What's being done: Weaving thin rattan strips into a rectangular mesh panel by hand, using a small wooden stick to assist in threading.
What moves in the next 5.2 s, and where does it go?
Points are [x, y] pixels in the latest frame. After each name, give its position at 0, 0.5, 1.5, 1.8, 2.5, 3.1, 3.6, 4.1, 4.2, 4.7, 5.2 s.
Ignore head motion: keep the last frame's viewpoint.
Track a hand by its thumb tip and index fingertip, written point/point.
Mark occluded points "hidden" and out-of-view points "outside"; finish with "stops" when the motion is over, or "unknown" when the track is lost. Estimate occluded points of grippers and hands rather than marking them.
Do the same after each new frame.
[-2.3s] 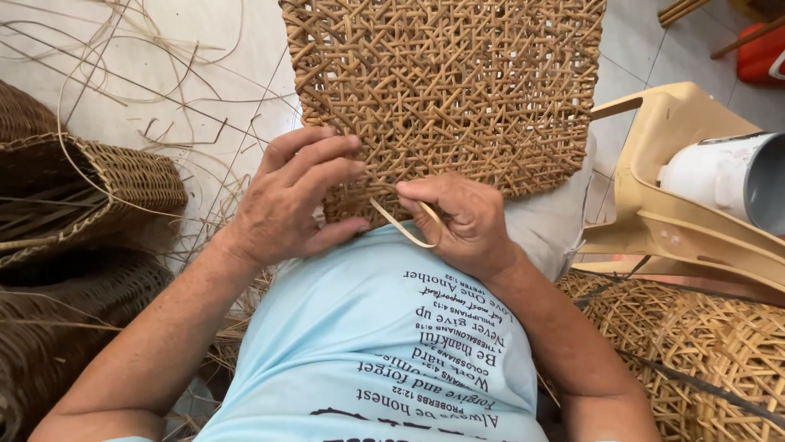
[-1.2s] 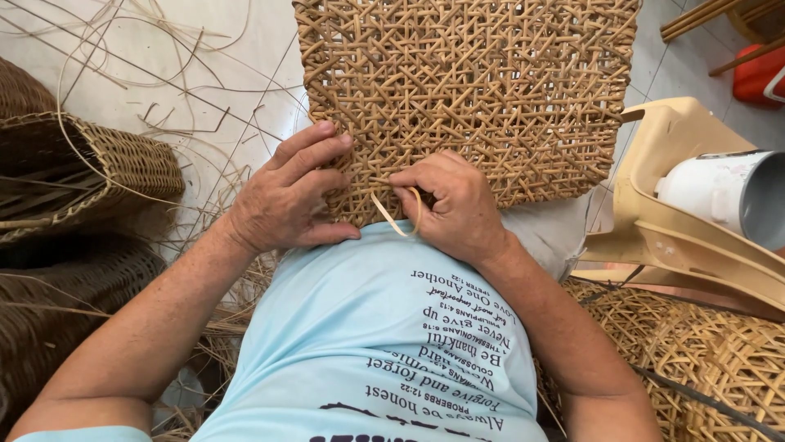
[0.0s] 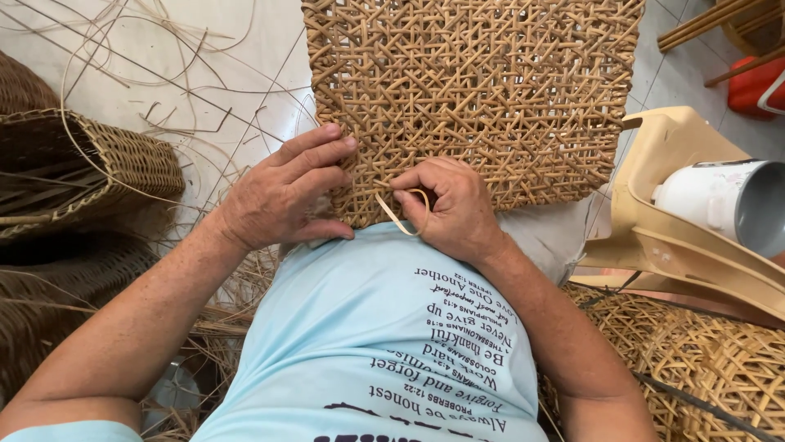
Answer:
woven rattan mesh panel: [469, 104] [470, 107] [445, 103] [444, 99] [443, 98] [439, 107] [457, 123] [456, 122] [455, 120] [459, 118] [456, 111]
thin pale rattan strip: [413, 233] [403, 231] [415, 237] [413, 234] [406, 239] [405, 251] [415, 255] [406, 253] [403, 252] [379, 248] [405, 240]
left hand: [354, 237]/[347, 179] [353, 239]/[343, 174] [354, 171]/[374, 158] [352, 195]/[373, 170] [359, 164]/[378, 145] [339, 121]/[305, 45] [336, 136]/[345, 108] [322, 132]/[335, 92] stops
right hand: [399, 192]/[395, 190] [395, 184]/[389, 181] [401, 174]/[398, 177] [399, 168]/[398, 165] [394, 190]/[398, 178] [404, 209]/[398, 195] [411, 216]/[403, 207] [397, 210]/[391, 207] [393, 205]/[386, 206] [373, 202]/[375, 210] [399, 192]/[393, 183]

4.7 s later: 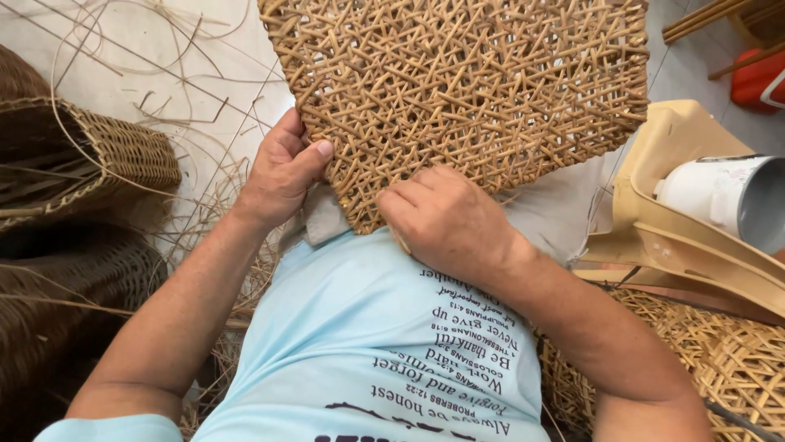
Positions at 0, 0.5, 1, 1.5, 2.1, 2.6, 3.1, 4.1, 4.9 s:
woven rattan mesh panel: [459, 93] [454, 87] [452, 92] [453, 94] [445, 88] stops
thin pale rattan strip: [404, 246] [429, 232] [420, 229] [418, 224] [398, 194] [296, 164] [285, 180] [247, 142] [299, 157]
left hand: [331, 144]/[335, 104] [331, 145]/[335, 101] [359, 180]/[365, 162] [369, 185]/[356, 181] [333, 167]/[330, 163] [256, 123]/[266, 126] [196, 95]/[198, 107] [286, 157]/[328, 181] [267, 158]/[296, 150]
right hand: [387, 201]/[392, 208] [413, 185]/[404, 178] [399, 188]/[396, 184] [390, 195]/[388, 175] [388, 193]/[380, 185] [400, 194]/[393, 193] [402, 196]/[392, 190] [392, 202]/[386, 182] [390, 185]/[378, 177]

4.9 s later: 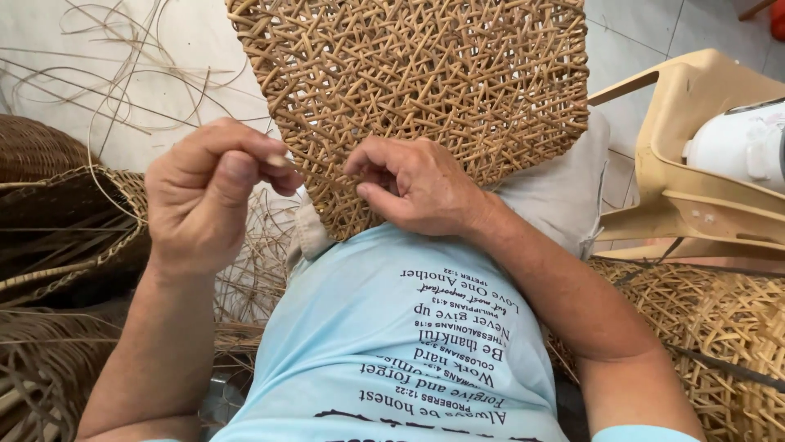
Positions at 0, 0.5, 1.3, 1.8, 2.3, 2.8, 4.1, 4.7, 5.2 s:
woven rattan mesh panel: [415, 91] [416, 90] [414, 92] [417, 90] [407, 85] [401, 90] [456, 73] [444, 80] [408, 75]
thin pale rattan strip: [277, 160] [303, 172] [374, 187] [247, 147] [247, 94] outside [381, 170] [323, 160] [436, 210]
left hand: [244, 161]/[273, 153] [292, 167]/[307, 152] [334, 144]/[346, 131] [277, 163]/[305, 133] [248, 130]/[278, 175] [179, 31]/[199, 96] [361, 174]/[369, 176] [383, 194]/[395, 193] [419, 229]/[398, 225]
right hand: [364, 187]/[352, 179] [319, 189]/[302, 162] [349, 187]/[345, 171] [365, 187]/[337, 158] [348, 241]/[325, 153] [370, 196]/[323, 149] [464, 180]/[448, 148] [475, 207]/[493, 191] [462, 180]/[497, 134]

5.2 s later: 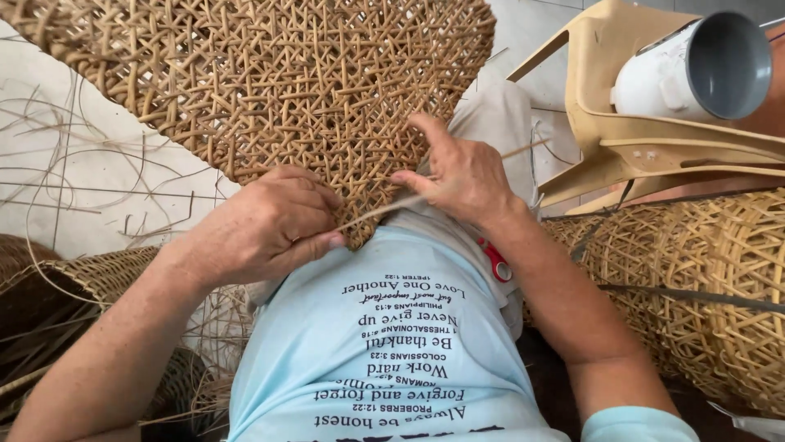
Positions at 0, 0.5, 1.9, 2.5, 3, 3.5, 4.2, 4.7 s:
woven rattan mesh panel: [294, 98] [293, 87] [330, 98] [322, 99] [322, 99] [322, 99] [347, 107] [348, 109]
thin pale rattan strip: [362, 217] [345, 205] [186, 207] [195, 189] [349, 229] [367, 195] [393, 279] [386, 261]
left hand: [348, 242]/[333, 243] [328, 230]/[294, 254] [122, 215]/[152, 195] [84, 128]/[62, 116] [251, 144]/[287, 127] [272, 180]/[292, 164] [306, 258]/[331, 220] [308, 265]/[338, 224]
right hand: [395, 176]/[414, 122] [392, 124]/[470, 64] [359, 153]/[347, 114] [282, 204]/[225, 183] [309, 191]/[306, 180] [318, 209]/[315, 181] [371, 257]/[366, 234] [338, 211]/[333, 200]

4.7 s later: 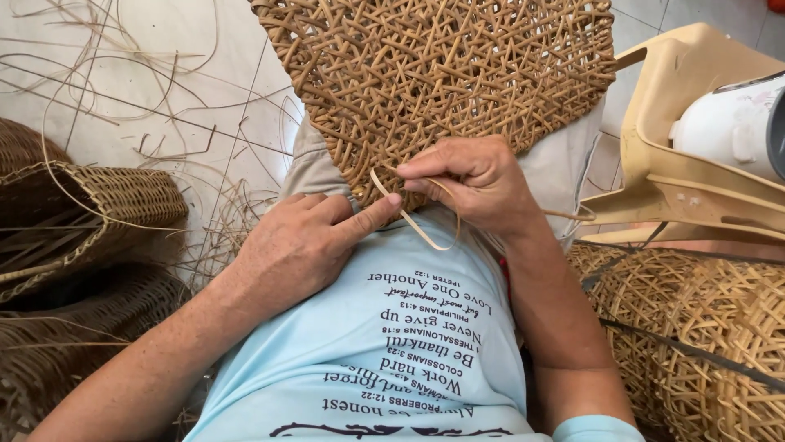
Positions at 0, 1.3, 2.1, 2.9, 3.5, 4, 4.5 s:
woven rattan mesh panel: [437, 83] [439, 66] [433, 67] [436, 58] [436, 58] [437, 68] [439, 66]
thin pale rattan strip: [442, 248] [433, 193] [246, 120] [245, 152] [440, 206] [453, 229] [449, 220]
left hand: [354, 233]/[396, 200] [389, 215]/[382, 152] [291, 130]/[295, 126] [224, 61]/[197, 50] [360, 113]/[351, 114] [346, 172]/[325, 135] [350, 176]/[330, 135]
right hand: [404, 187]/[402, 175] [364, 141]/[358, 123] [389, 106]/[365, 99] [300, 216]/[277, 35] [387, 141]/[387, 123] [419, 174]/[416, 157] [405, 165]/[399, 153]

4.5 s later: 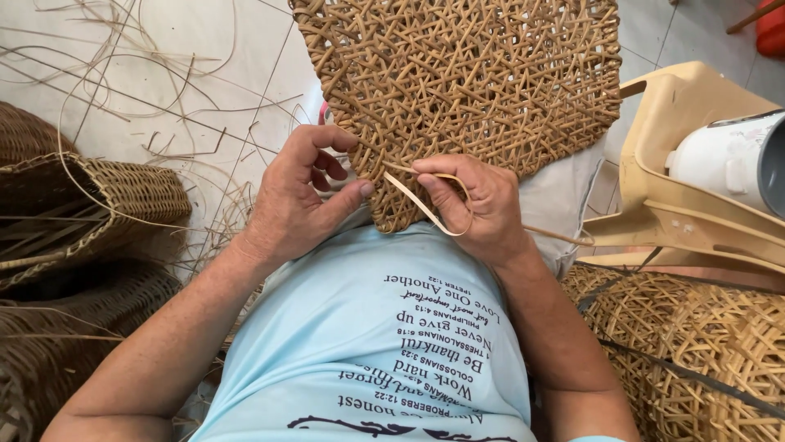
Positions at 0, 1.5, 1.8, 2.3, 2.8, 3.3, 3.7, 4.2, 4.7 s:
thin pale rattan strip: [459, 233] [437, 244] [445, 239] [453, 217] [433, 233] [430, 243] [435, 241] [453, 219] [454, 227]
left hand: [366, 185]/[350, 144] [366, 179]/[363, 151] [367, 167]/[363, 149] [363, 161]/[362, 151] [362, 166]/[360, 149] [361, 172]/[362, 146] [362, 178]/[363, 147] stops
right hand: [420, 178]/[415, 166] [409, 188]/[402, 178] [418, 179]/[410, 169] [415, 163]/[405, 162] [408, 184]/[400, 179] [408, 188]/[395, 189] [410, 184]/[398, 191] [418, 161]/[407, 153] [414, 169]/[408, 163]

